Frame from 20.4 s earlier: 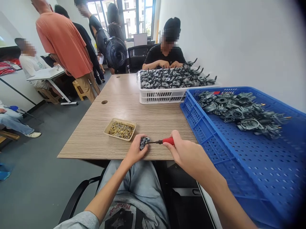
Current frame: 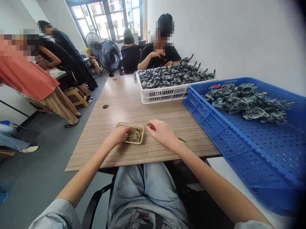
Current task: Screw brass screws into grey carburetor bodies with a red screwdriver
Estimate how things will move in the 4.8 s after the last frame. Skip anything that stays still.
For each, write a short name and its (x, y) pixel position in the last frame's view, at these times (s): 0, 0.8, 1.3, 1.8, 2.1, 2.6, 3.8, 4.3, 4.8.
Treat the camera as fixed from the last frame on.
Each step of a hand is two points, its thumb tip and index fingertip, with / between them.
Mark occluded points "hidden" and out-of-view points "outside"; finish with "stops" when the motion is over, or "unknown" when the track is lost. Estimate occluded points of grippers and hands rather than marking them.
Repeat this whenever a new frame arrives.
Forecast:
red-handled screwdriver: (155, 128) (194, 138) (194, 138) hidden hidden hidden hidden (194, 139) (197, 145)
grey carburetor body: (166, 138) (166, 138) (166, 138) (166, 138) (166, 138) (166, 138) (166, 139) (160, 143) (158, 144)
left hand: (126, 134)/(132, 132) (129, 130)/(129, 131) (156, 177)/(155, 177) (162, 137)/(164, 138) (164, 136)/(165, 137) (165, 135)/(164, 137) (165, 139)/(165, 138) (163, 147)/(160, 144) (161, 148)/(161, 146)
right hand: (148, 127)/(148, 127) (193, 138)/(192, 136) (193, 138)/(192, 136) (193, 138)/(192, 136) (193, 138)/(192, 136) (194, 138)/(193, 137) (193, 138)/(192, 136) (192, 139)/(190, 137) (206, 134)/(199, 144)

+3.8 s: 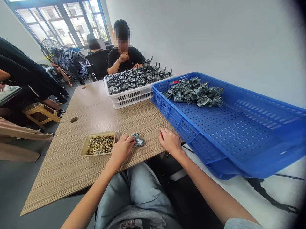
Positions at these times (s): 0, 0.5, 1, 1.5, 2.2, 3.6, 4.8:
red-handled screwdriver: hidden (161, 134) (151, 144) (144, 150) (143, 148) (145, 148) (141, 154)
grey carburetor body: (138, 141) (131, 147) (130, 149) (128, 148) stops
left hand: (135, 142)/(135, 141) (133, 150)/(131, 148) (131, 152)/(132, 150) (130, 152)/(131, 149) (130, 152)/(130, 149) (129, 151)/(129, 148) (130, 151)/(122, 140)
right hand: (161, 134)/(160, 132) (160, 135)/(159, 133) (153, 133)/(154, 142) (146, 153)/(145, 148) (142, 150)/(145, 148) (146, 150)/(150, 148) (145, 158)/(144, 153)

